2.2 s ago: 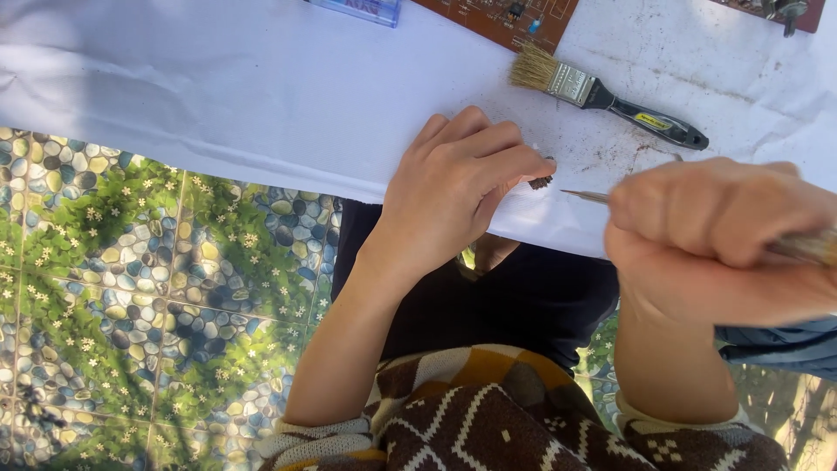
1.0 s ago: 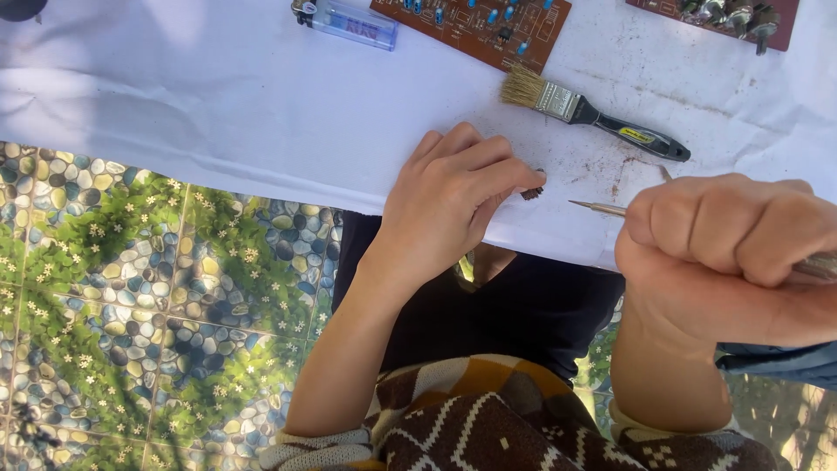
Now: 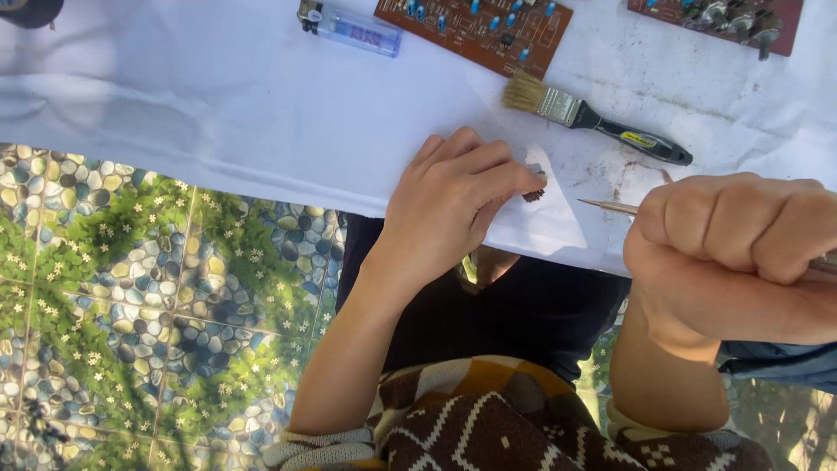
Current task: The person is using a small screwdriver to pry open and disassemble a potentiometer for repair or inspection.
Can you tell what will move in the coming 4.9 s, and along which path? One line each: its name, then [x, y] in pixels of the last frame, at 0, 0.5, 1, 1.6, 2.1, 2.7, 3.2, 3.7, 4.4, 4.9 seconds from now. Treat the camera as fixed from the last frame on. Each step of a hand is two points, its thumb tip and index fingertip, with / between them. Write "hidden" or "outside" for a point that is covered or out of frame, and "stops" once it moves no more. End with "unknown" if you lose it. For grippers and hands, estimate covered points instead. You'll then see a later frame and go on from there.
small metal potentiometer: [534, 190] [537, 188] [538, 189] [533, 186] [535, 195] [543, 210] [547, 215] [549, 211] [550, 208] [551, 202]
clear-handled tester screwdriver: [732, 237] [735, 234] [707, 232] [677, 217] [639, 223] [693, 290] [716, 321] [713, 293] [721, 269] [770, 272]
left hand: [511, 193]/[528, 186] [513, 193]/[532, 184] [514, 192]/[533, 184] [510, 190]/[530, 180] [526, 213]/[529, 203] [529, 225]/[542, 213] [532, 226]/[547, 216] [528, 219]/[550, 210] [524, 209]/[552, 201] [525, 211]/[555, 199]
right hand: [647, 244]/[749, 269] outside/[726, 259] [743, 207]/[693, 250] outside/[706, 258] [800, 189]/[667, 249] outside/[683, 305] outside/[718, 327] outside/[725, 321] [785, 273]/[745, 308] outside/[771, 308]

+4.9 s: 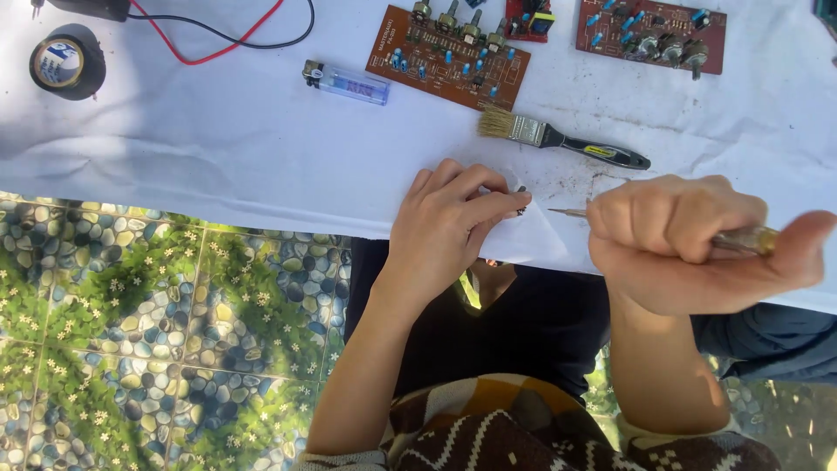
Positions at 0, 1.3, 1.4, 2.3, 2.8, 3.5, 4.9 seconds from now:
small metal potentiometer: [521, 204] [526, 215] [530, 212] [526, 213] [517, 216] [528, 217] [528, 222]
clear-handled tester screwdriver: [674, 228] [674, 292] [676, 293] [676, 362] [684, 230] [666, 257] [650, 247]
left hand: [500, 214]/[523, 201] [519, 212]/[541, 209] [520, 210]/[542, 208] [523, 220]/[537, 201] [502, 222]/[519, 201] [505, 230]/[529, 205] [502, 229]/[530, 208]
right hand: [798, 217]/[690, 262] [667, 304]/[689, 277] [663, 303]/[690, 276] [644, 347]/[629, 362] [781, 206]/[692, 268] [596, 289]/[676, 291] [675, 248]/[677, 282]

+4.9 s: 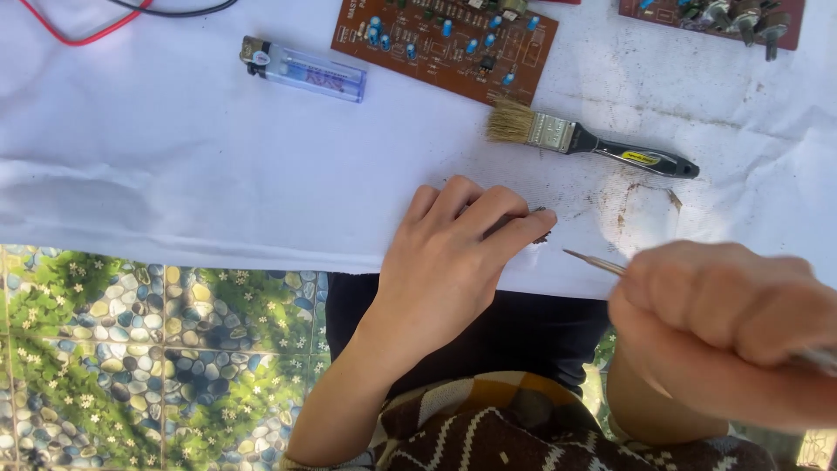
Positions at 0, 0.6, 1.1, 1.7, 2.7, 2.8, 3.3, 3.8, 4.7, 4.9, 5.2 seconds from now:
clear-handled tester screwdriver: [719, 318] [671, 281] [695, 299] [738, 338] [685, 283] [754, 348] [798, 360] [804, 365] [766, 332] [749, 311] [802, 373]
right hand: [772, 352]/[744, 359] [729, 341]/[709, 349] [637, 320]/[755, 368] [830, 391]/[719, 353] outside/[722, 346] [698, 351]/[754, 377] outside/[766, 378] outside/[744, 371] outside/[756, 372] outside/[821, 380] outside/[777, 389]

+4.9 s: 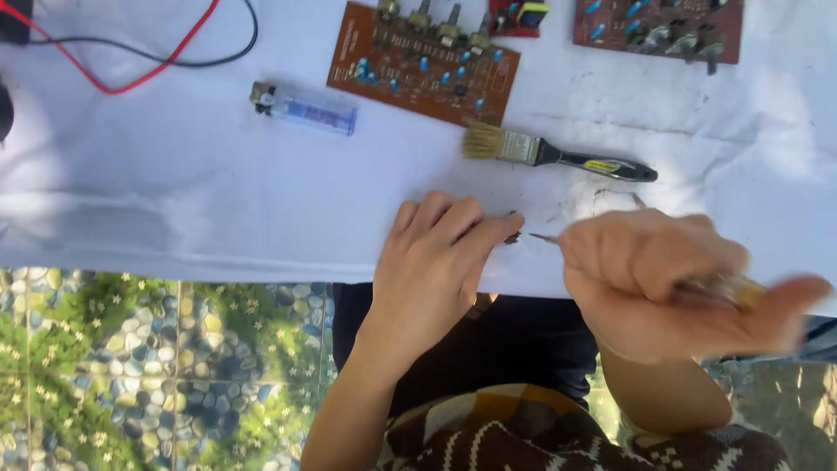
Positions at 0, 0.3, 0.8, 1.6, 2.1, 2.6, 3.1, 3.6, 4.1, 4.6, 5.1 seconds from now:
clear-handled tester screwdriver: [657, 270] [698, 313] [700, 336] [661, 266] [643, 268] [633, 268] [607, 261] [627, 250] [642, 272] [670, 298] [705, 291]
right hand: [752, 324]/[716, 319] [791, 349]/[696, 337] [759, 354]/[681, 347] [684, 279]/[677, 320] [727, 308]/[685, 312] [718, 319]/[682, 329] [693, 309]/[643, 314] [803, 310]/[657, 308] [800, 305]/[655, 307] [806, 333]/[665, 327] [832, 327]/[686, 317]

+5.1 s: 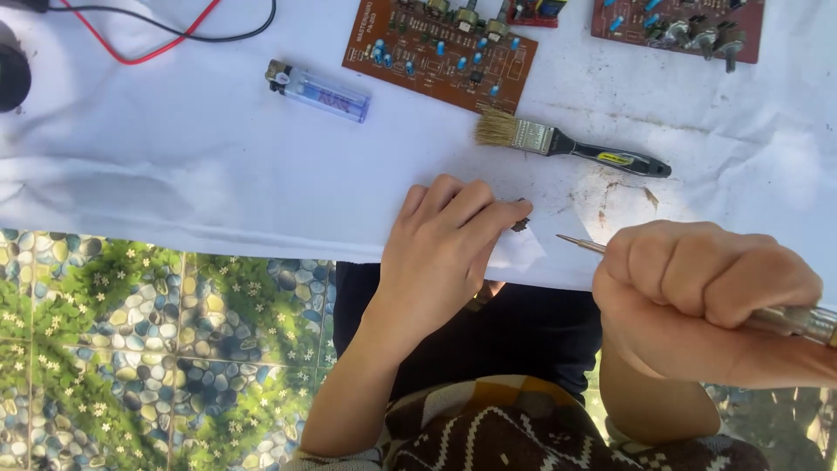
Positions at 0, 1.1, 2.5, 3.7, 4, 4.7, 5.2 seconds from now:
small metal potentiometer: [521, 220] [486, 214] [501, 219] [503, 223] [507, 227] [495, 252] [490, 266]
clear-handled tester screwdriver: [709, 288] [608, 243] [574, 256] [574, 260] [595, 242] [611, 280] [597, 334]
left hand: [499, 229]/[518, 209] [478, 223]/[489, 200] [484, 228]/[488, 207] [484, 232]/[491, 209] [485, 234]/[494, 212] [482, 257]/[493, 238] [473, 261]/[484, 251]
right hand: [835, 322]/[689, 314] [550, 228]/[543, 211] [538, 227]/[532, 219] [535, 228]/[530, 214] [535, 227]/[531, 215] [524, 269]/[522, 267] [512, 302]/[513, 280]

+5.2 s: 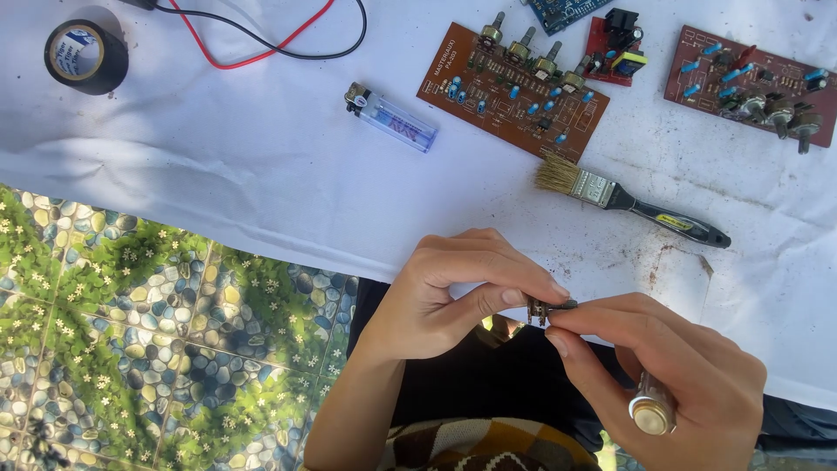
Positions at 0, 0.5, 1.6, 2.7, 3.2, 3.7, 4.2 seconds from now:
small metal potentiometer: [545, 310] [546, 313] [559, 322] [550, 296] [533, 286] [526, 270] [520, 270]
clear-handled tester screwdriver: [651, 400] [650, 413] [668, 395] [743, 312] [678, 311] [686, 288] [668, 300]
left hand: [531, 303]/[547, 296] [534, 308]/[550, 300] [539, 351]/[543, 317] [539, 309]/[562, 278] [530, 281]/[559, 282] [519, 260]/[550, 259] [541, 290]/[551, 261]
right hand: [560, 349]/[566, 328] [560, 358]/[568, 338] [590, 347]/[597, 321] outside/[772, 289] [679, 254]/[735, 273] [794, 270]/[690, 272] [688, 302]/[649, 282]

